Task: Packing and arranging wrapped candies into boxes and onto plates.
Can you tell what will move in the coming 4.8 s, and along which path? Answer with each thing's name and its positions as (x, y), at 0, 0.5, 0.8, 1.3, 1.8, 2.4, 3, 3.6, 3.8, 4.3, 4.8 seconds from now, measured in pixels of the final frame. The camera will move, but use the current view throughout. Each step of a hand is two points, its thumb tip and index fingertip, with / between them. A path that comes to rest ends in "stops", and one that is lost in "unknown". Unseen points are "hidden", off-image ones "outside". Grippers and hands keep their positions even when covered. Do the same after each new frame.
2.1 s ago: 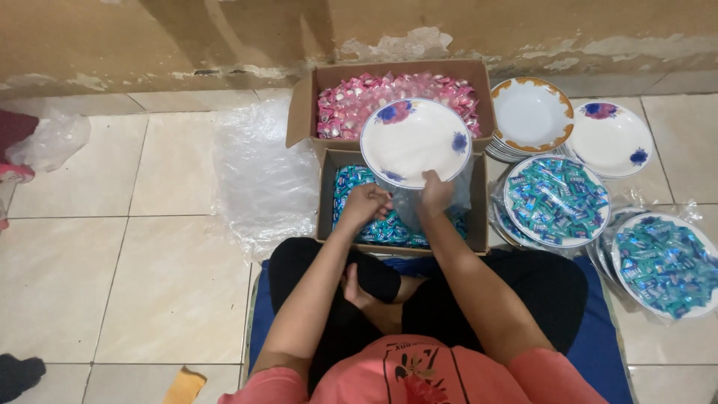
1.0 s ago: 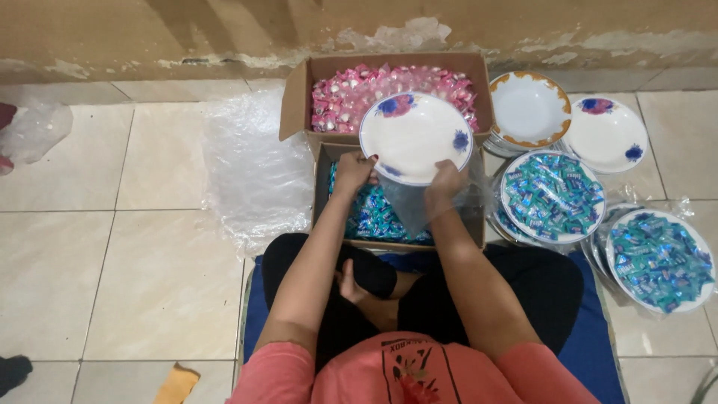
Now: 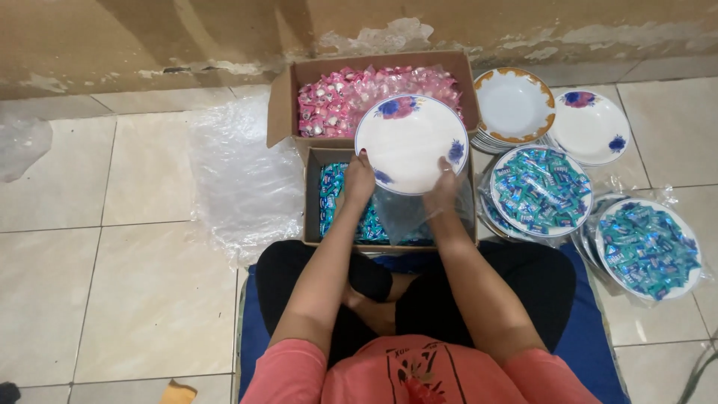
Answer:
white plate with purple flowers: (411, 144) (404, 126) (404, 122) (403, 121) (406, 131) (407, 130) (401, 136) (402, 127) (402, 124) (403, 123) (397, 127)
clear plastic bag: (416, 174) (413, 162) (412, 159) (411, 163) (413, 170) (406, 165) (403, 152) (406, 145) (405, 143) (404, 139) (399, 135)
left hand: (360, 150)/(365, 161) (363, 155)/(369, 165) (365, 147)/(369, 158) (370, 149)/(355, 146) (376, 204)/(366, 180) (354, 217)/(361, 210) (349, 151)/(350, 155) (367, 172)/(356, 162) (355, 180)/(345, 163) (358, 165)/(361, 163) (350, 124)/(349, 135)
right hand: (443, 155)/(458, 156) (428, 138)/(456, 132) (428, 136)/(448, 148) (436, 195)/(445, 177) (458, 201)/(481, 173) (462, 187)/(462, 173) (454, 167)/(460, 156) (460, 158)/(467, 150) (468, 148)/(470, 147) (455, 142)/(457, 155) (425, 148)/(441, 140)

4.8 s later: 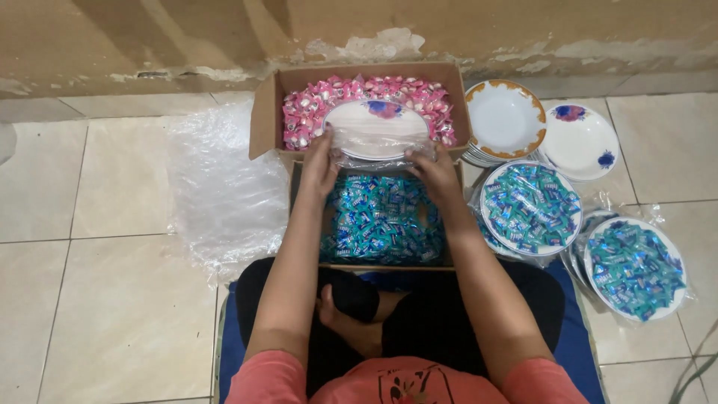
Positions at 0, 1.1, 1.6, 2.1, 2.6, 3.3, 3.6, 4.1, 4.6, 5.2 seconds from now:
white plate with purple flowers: (376, 129) (376, 129) (376, 124) (379, 114) stops
clear plastic bag: (378, 137) (376, 134) (376, 126) (379, 117) stops
left hand: (329, 126)/(328, 136) (328, 140)/(310, 132) (354, 147)/(348, 121) (356, 165)/(355, 141) (379, 184)/(384, 171) (348, 196)/(344, 180) (367, 231)/(363, 199) (355, 225)/(357, 219) (349, 200)/(352, 196) (341, 193)/(343, 190)
right hand: (404, 150)/(420, 143) (429, 135)/(440, 129) (394, 149)/(412, 114) (414, 197)/(425, 164) (386, 182)/(380, 164) (405, 201)/(408, 184) (386, 229)/(383, 196) (396, 222)/(390, 215) (394, 202)/(391, 184) (408, 193)/(393, 178)

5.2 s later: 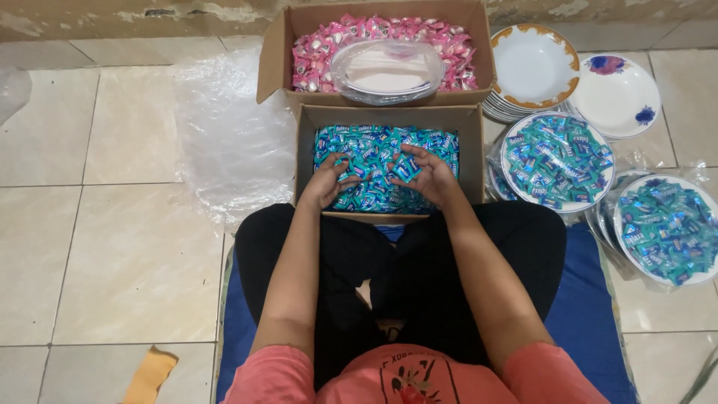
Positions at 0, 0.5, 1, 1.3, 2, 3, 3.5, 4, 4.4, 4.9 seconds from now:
handful of blue wrapped candies: (405, 167) (414, 99) hidden hidden hidden hidden hidden hidden hidden hidden
handful of blue wrapped candies: (348, 171) (347, 171) (343, 160) (377, 67) hidden hidden hidden hidden hidden hidden
handful of blue wrapped candies: hidden hidden hidden hidden hidden hidden (405, 178) (408, 180) (418, 162) (392, 77)
left hand: (344, 159)/(347, 156) (340, 150)/(341, 148) (339, 157)/(343, 142) (363, 66)/(368, 50) (368, 208)/(367, 185) (361, 201)/(356, 198) (352, 189)/(354, 192) (350, 159)/(359, 168) (332, 150)/(356, 161) (346, 180)/(356, 167)
right hand: (416, 160)/(401, 145) (414, 106)/(413, 82) (418, 119)/(410, 108) (394, 196)/(384, 187) (393, 214)/(386, 190) (394, 203)/(400, 192) (393, 174)/(406, 183) (400, 174)/(398, 170) (423, 132)/(410, 143) (442, 60)/(424, 43)

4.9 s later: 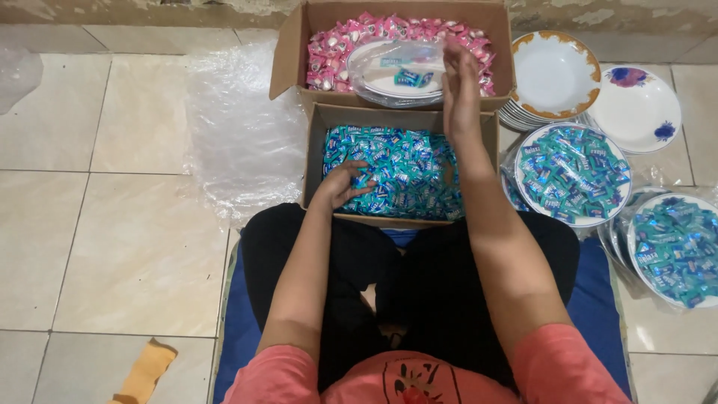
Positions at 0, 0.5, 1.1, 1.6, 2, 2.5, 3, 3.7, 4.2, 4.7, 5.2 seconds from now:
handful of blue wrapped candies: (360, 178) (406, 82) hidden hidden hidden hidden hidden hidden hidden hidden hidden
handful of blue wrapped candies: hidden hidden hidden (415, 182) (417, 182) (434, 152) (410, 78) hidden hidden hidden hidden
handful of blue wrapped candies: hidden hidden hidden (362, 190) (365, 176) (364, 174) (363, 171) (392, 147) (391, 168) (398, 58) hidden
left hand: (356, 178)/(367, 166) (403, 47)/(398, 44) (373, 206)/(374, 180) (363, 198)/(363, 185) (366, 171)/(362, 165) (356, 156)/(356, 156) (355, 157)/(359, 156) (396, 158)/(399, 147) (395, 177)/(398, 167) (405, 81)/(400, 41) (373, 174)/(374, 158)
right hand: (466, 63)/(448, 44) (447, 144)/(436, 145) (400, 212)/(396, 187) (411, 186)/(405, 176) (413, 172)/(409, 162) (446, 128)/(439, 135) (438, 73)/(428, 69) (432, 159)/(426, 158) (412, 194)/(416, 183) (413, 191)/(412, 188) (411, 207)/(409, 194)

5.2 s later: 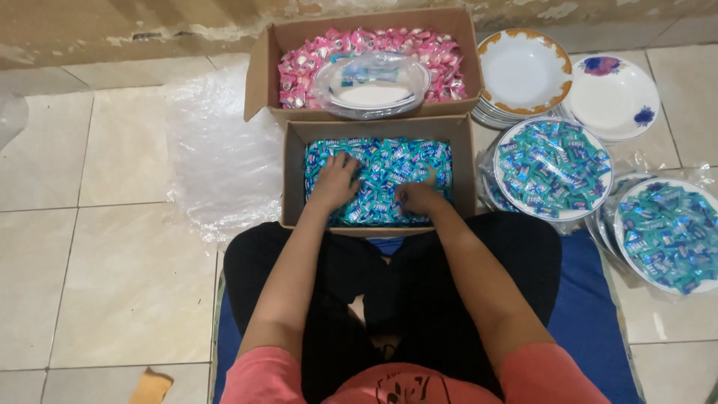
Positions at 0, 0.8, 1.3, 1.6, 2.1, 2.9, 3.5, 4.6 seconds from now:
handful of blue wrapped candies: hidden (407, 181) (409, 177) (409, 176) (408, 95) hidden hidden hidden
handful of blue wrapped candies: hidden hidden hidden (341, 187) (342, 186) (364, 133) hidden hidden
left hand: (357, 184)/(356, 168) (343, 218)/(341, 208) (337, 202)/(342, 195) (339, 181)/(343, 174) (339, 178)/(344, 172) (365, 133)/(363, 116) (344, 147)/(351, 144) (342, 226)/(343, 216)
right hand: (400, 213)/(396, 200) (411, 172)/(406, 168) (412, 159)/(407, 166) (412, 158)/(405, 164) (410, 95)/(404, 81) (394, 214)/(392, 198) (392, 220)/(382, 186) (402, 168)/(396, 164)

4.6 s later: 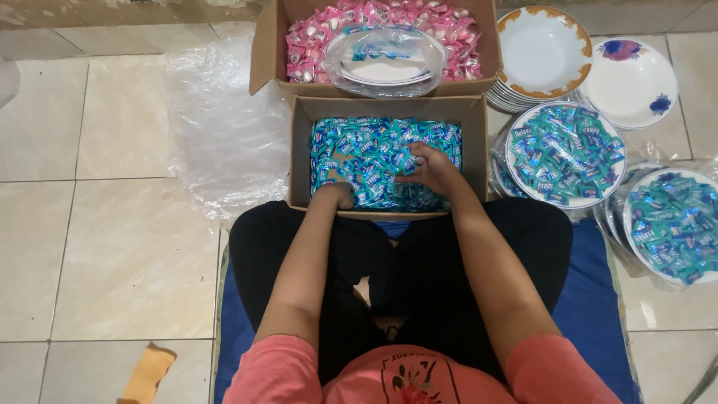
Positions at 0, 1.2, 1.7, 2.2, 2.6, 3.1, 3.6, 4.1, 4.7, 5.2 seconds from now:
handful of blue wrapped candies: (407, 163) (413, 153) (403, 144) (395, 68) hidden hidden hidden hidden hidden hidden
handful of blue wrapped candies: hidden hidden hidden (351, 167) (348, 160) (374, 70) hidden hidden hidden hidden
handful of blue wrapped candies: hidden hidden hidden hidden hidden hidden hidden (401, 169) (418, 177) (414, 172)
left hand: (345, 206)/(346, 196) (349, 179)/(349, 164) (353, 176)/(355, 174) (351, 157)/(354, 161) (353, 143)/(356, 145) (366, 24)/(372, 19) (366, 200)/(376, 169) (359, 175)/(360, 169) (365, 163)/(361, 160) (355, 166)/(354, 162)
right hand: (411, 148)/(404, 143) (425, 129)/(409, 135) (405, 148)/(397, 127) (411, 85)/(395, 49) (413, 156)/(407, 147) (387, 187)/(375, 181) (398, 199)/(382, 172) (394, 175)/(396, 165) (417, 157)/(409, 163) (433, 143)/(411, 156)

